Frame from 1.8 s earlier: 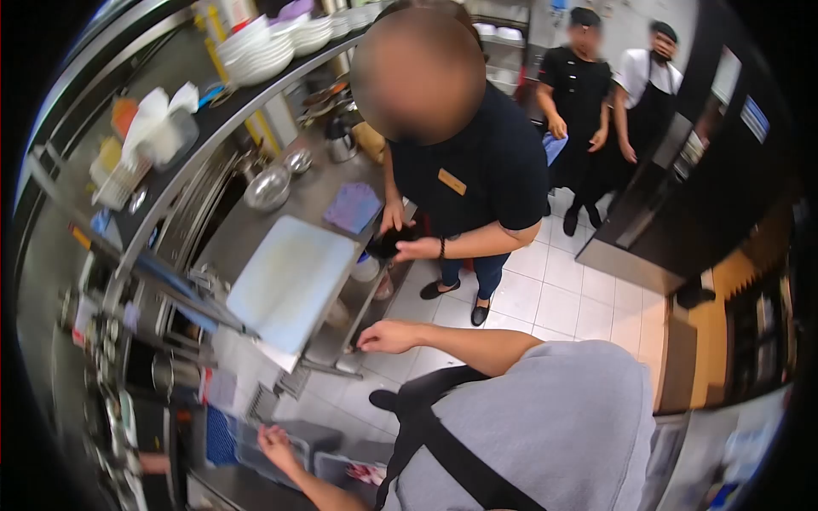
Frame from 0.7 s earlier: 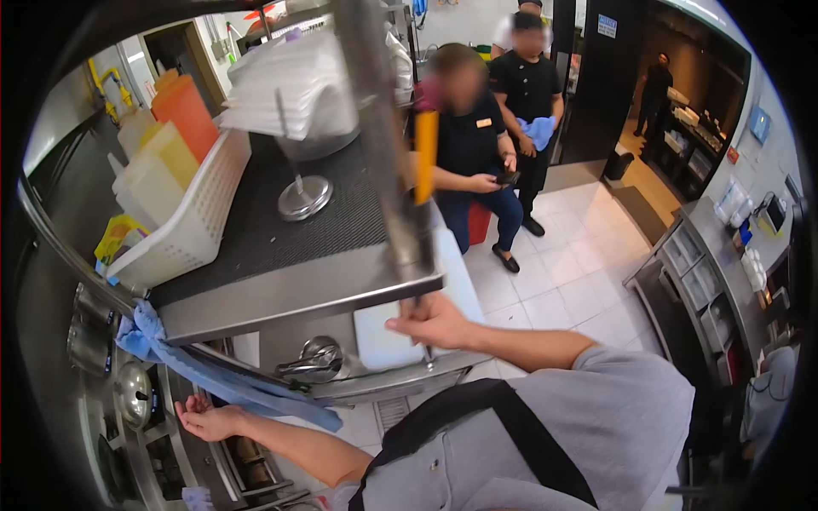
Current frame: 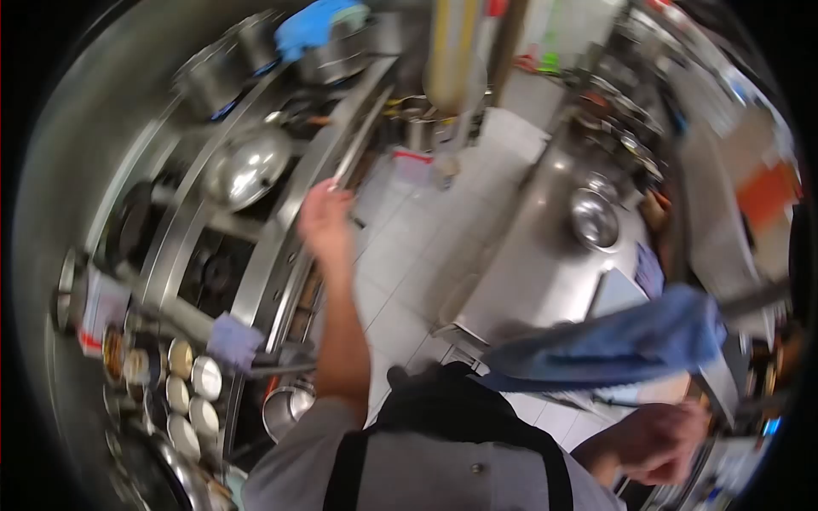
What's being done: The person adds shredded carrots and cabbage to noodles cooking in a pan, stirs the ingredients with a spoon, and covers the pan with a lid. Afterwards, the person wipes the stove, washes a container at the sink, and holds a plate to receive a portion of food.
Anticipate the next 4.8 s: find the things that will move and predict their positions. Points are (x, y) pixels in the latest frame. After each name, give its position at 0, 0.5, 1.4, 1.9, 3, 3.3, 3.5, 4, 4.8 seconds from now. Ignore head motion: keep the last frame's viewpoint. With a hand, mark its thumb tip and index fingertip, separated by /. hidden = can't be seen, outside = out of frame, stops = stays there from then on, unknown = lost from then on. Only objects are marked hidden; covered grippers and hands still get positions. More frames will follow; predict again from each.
domed steel lid with black knob: (247, 167) (247, 167) (199, 168) (187, 272) (200, 269) stops
metal spoon with wooden handle: hidden (287, 106) (284, 105) (279, 94) (246, 136) (251, 127) (255, 125) (271, 115) (253, 137)
left hand: (332, 193)/(335, 180) (232, 153)/(228, 150) (173, 156)/(161, 167) (160, 265)/(158, 285) (175, 249)/(170, 264) (242, 198)/(271, 204) (280, 206)/(305, 209) (334, 219)/(341, 224) (306, 227)/(307, 230)
right hand: (675, 447)/(670, 434) (452, 202)/(449, 202) (316, 121)/(316, 114) (313, 101)/(310, 96) (283, 123)/(273, 127) (282, 111)/(270, 118) (280, 112)/(268, 118) (296, 104)/(285, 110) (275, 113)/(262, 124)

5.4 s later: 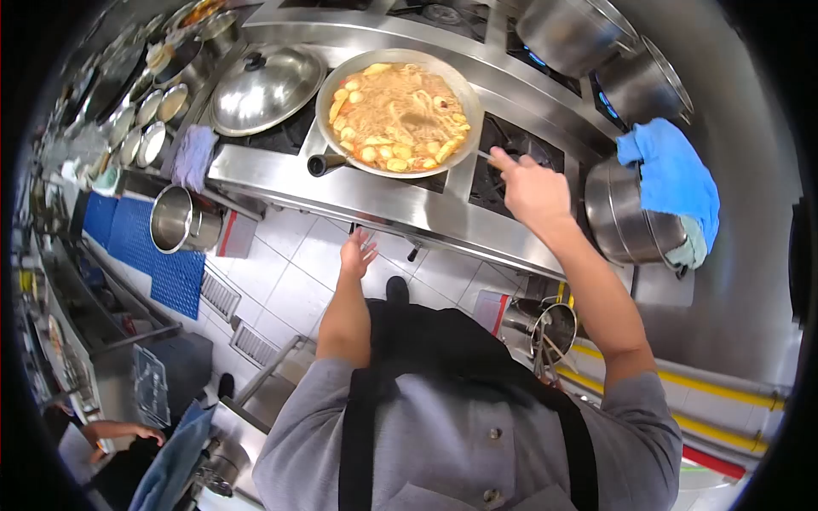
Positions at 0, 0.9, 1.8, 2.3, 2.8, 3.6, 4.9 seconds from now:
metal spoon with wooden handle: (463, 146) (558, 195) hidden hidden hidden (485, 172) (485, 172)
steel bowl of shredded carrots: hidden hidden outside outside (603, 496) (413, 55) (315, 33)
handful of shredded carrots: hidden hidden hidden hidden hidden (414, 92) (422, 72)
left hand: (356, 229)/(361, 229) (322, 280)/(318, 278) outside outside (580, 475)/(581, 472) (397, 90)/(388, 93) (291, 67)/(285, 76)
right hand: (509, 178)/(498, 153) (517, 217)/(522, 210) outside outside (589, 481)/(588, 491) (403, 87)/(421, 77) (413, 67)/(423, 57)

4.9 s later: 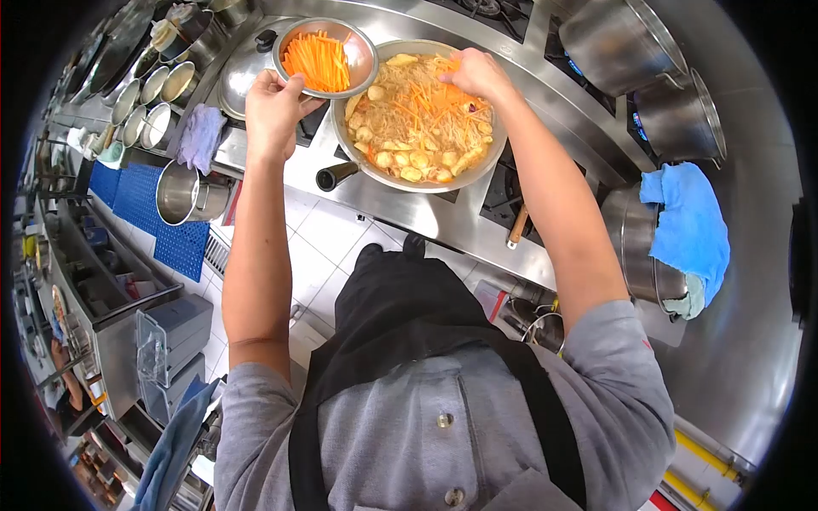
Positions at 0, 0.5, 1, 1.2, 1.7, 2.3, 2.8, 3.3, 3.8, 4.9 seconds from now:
steel bowl of shredded carrots: (325, 57) (309, 57) (267, 65) (287, 64) (335, 61) (342, 57) (564, 389) outside outside hidden
steel container of shredded cabbage: outside outside outside outside outside outside outside outside outside (575, 406)
handful of shredded carrots: (451, 79) (442, 73) (440, 120) stops
left hand: (301, 73)/(294, 84) (299, 69)/(290, 79) (273, 71)/(268, 78) (291, 71)/(281, 79) (345, 61)/(336, 66) (324, 59)/(316, 63) (539, 306)/(543, 303) (447, 497)/(446, 495) outside/(497, 510) (564, 422)/(558, 420)
right hand: (442, 74)/(455, 60) (446, 48)/(452, 42) (457, 59)/(460, 55) (431, 22)/(431, 15) (398, 34)/(409, 36) (461, 68)/(465, 59) (608, 354)/(608, 345) outside outside (565, 429)/(586, 433)

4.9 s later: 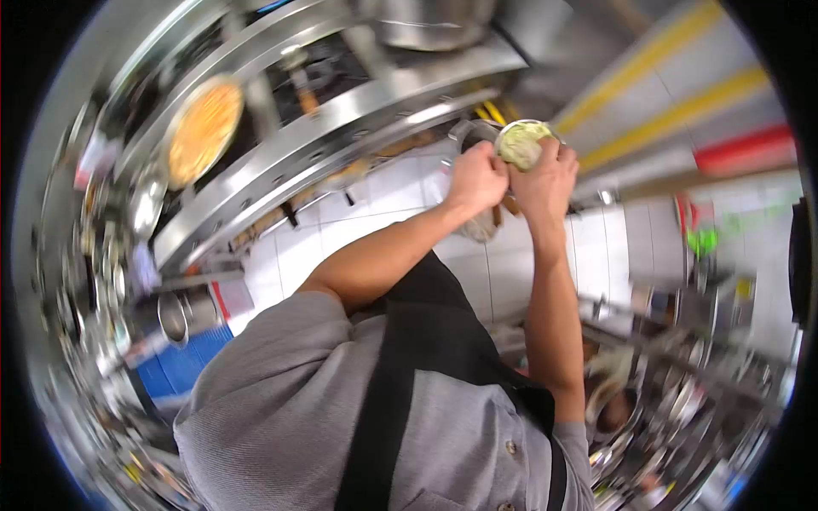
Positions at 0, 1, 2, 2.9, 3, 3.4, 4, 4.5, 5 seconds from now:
steel container of shredded cabbage: (524, 146) (147, 137) (139, 147) (110, 167) (109, 166) (113, 162) (139, 140) (140, 144) (120, 165)
handful of shredded cabbage: hidden (150, 136) (148, 142) (176, 146) (174, 146) (193, 140) stops
left hand: (500, 160)/(490, 166) (150, 148)/(155, 150) (138, 161)/(142, 164) (110, 187)/(117, 190) (109, 186)/(115, 189) (113, 180)/(116, 187) (135, 155)/(138, 161) (134, 162)/(140, 164) (118, 182)/(123, 185)
right hand: (513, 166)/(546, 142) (151, 139)/(144, 126) (139, 139)/(134, 133) (158, 139)/(163, 128) (158, 141)/(162, 132) (179, 130)/(180, 129) (142, 134)/(138, 131) (123, 118)/(122, 119) (194, 111)/(190, 112)

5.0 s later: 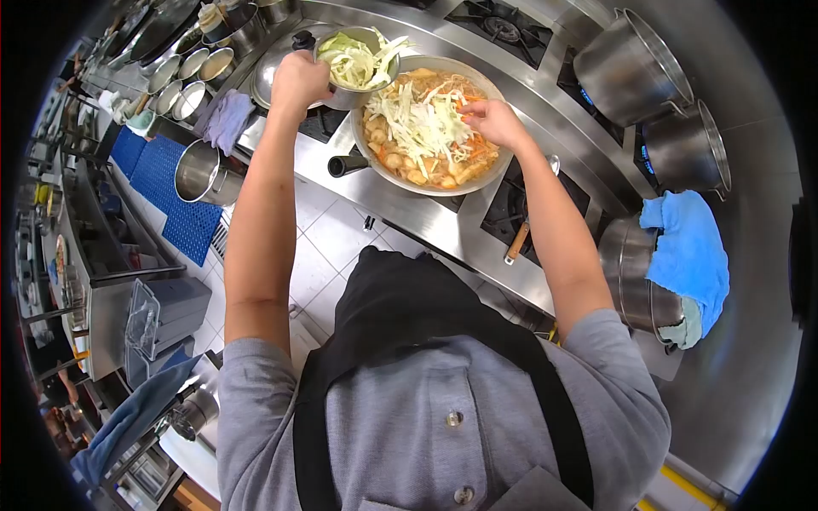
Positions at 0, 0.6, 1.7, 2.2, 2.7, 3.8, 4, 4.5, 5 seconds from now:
metal spoon with wooden handle: (528, 220) (528, 220) (528, 220) (528, 220) (528, 220) (528, 220) (528, 220) (528, 220) (542, 211)
steel container of shredded cabbage: (355, 63) (390, 71) (380, 70) (254, 258) (348, 487) outside hidden hidden hidden
left hand: (321, 64)/(320, 72) (357, 65)/(354, 68) (349, 67)/(343, 67) (240, 294)/(251, 303) (366, 499)/(377, 498) outside outside (337, 419)/(326, 404) (350, 165)/(335, 162)
right hand: (466, 119)/(460, 109) (423, 72)/(415, 64) (433, 57)/(433, 57) (468, 75)/(470, 67) (366, 368)/(366, 361) outside outside (424, 266)/(441, 231) (511, 252)/(531, 246)

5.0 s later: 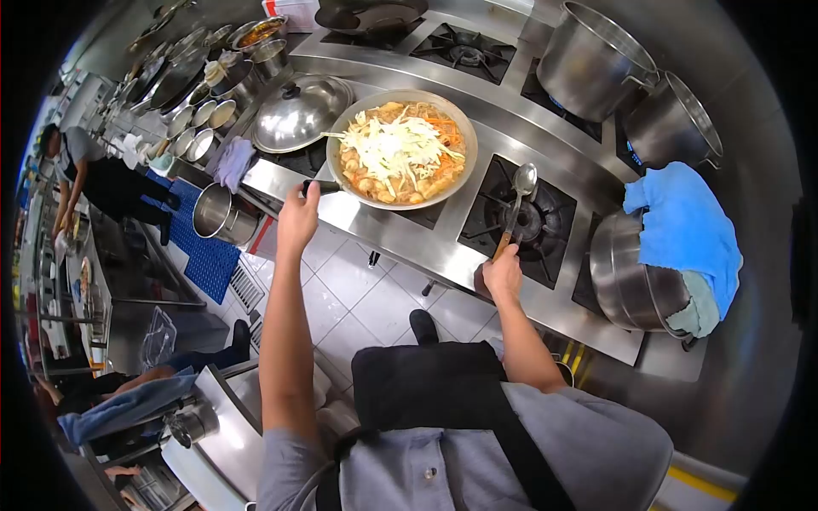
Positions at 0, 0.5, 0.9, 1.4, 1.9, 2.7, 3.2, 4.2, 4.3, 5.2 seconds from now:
metal spoon with wooden handle: (514, 215) (530, 188) (462, 117) (425, 140) (404, 136) (407, 129) (381, 139) (426, 151) (415, 149) (432, 134)
left hand: (313, 183)/(307, 185) (363, 202)/(368, 212) (367, 196)/(365, 203) (358, 190)/(367, 206) stops
right hand: (489, 261)/(508, 252) (510, 247)/(512, 243) (467, 176)/(477, 165) (460, 165)/(449, 144) (458, 179)/(437, 147) (439, 161)/(431, 138) (415, 182)/(409, 155) (436, 158)/(447, 171) (422, 156)/(433, 170) (459, 122)/(467, 119)

